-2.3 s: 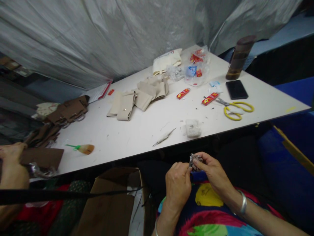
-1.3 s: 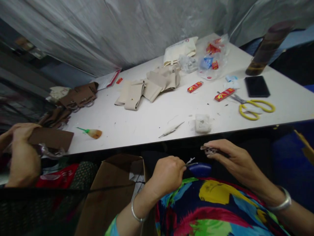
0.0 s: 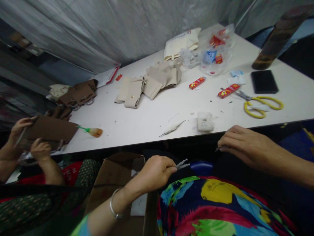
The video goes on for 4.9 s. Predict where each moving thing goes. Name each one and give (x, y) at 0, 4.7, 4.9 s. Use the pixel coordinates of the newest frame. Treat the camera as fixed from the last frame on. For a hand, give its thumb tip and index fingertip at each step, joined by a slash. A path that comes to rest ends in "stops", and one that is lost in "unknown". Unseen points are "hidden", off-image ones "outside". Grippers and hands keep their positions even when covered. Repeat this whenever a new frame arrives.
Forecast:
small metal scissors with dark handles: (177, 168) (174, 146) (172, 148)
left hand: (173, 168)/(175, 173) (176, 144)/(179, 148) (173, 146)/(177, 148)
right hand: (223, 148)/(219, 151) (211, 113)/(207, 110) (190, 157)/(191, 152)

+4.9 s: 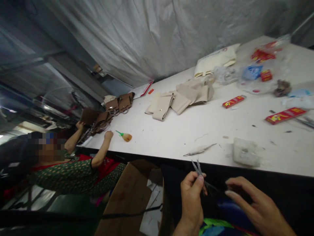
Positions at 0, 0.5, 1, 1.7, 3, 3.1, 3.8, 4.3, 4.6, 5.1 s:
small metal scissors with dark handles: (201, 175) (199, 182) (193, 177) (216, 189) (299, 192) (291, 185) (287, 187) (282, 180) (282, 178) (287, 179)
left hand: (203, 175)/(206, 176) (200, 185)/(200, 181) (191, 177)/(195, 186) (201, 192)/(207, 189) (238, 209)/(235, 214) (239, 208)/(236, 213) (239, 216)/(235, 217) (240, 211)/(237, 213) (238, 211)/(234, 213) (233, 206)/(232, 209)
right hand: (225, 195)/(226, 188) (209, 201)/(206, 187) (212, 198)/(207, 184) (212, 193)/(203, 185) (300, 188)/(283, 194) (294, 182)/(281, 189) (292, 186)/(279, 193) (284, 178)/(274, 188) (282, 178)/(268, 178) (290, 186)/(283, 182)

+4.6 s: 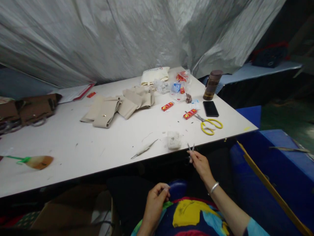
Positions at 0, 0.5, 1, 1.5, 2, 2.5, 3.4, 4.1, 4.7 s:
small metal scissors with dark handles: (191, 153) (194, 153) (195, 153) (194, 152) (191, 156) (187, 159) (195, 155) (193, 156) (194, 153)
left hand: (171, 188)/(171, 192) (169, 186)/(170, 190) (171, 186)/(172, 189) (179, 181)/(180, 180) (193, 159)/(195, 160) (189, 159)/(188, 164) (195, 151)/(195, 158) stops
right hand: (190, 152)/(187, 156) (195, 156)/(193, 155) (193, 152)/(193, 157) (194, 155)/(192, 152) (191, 167)/(192, 152) (195, 165)/(192, 162) (195, 154)/(197, 163) (194, 151)/(194, 161) (194, 151)/(194, 160)

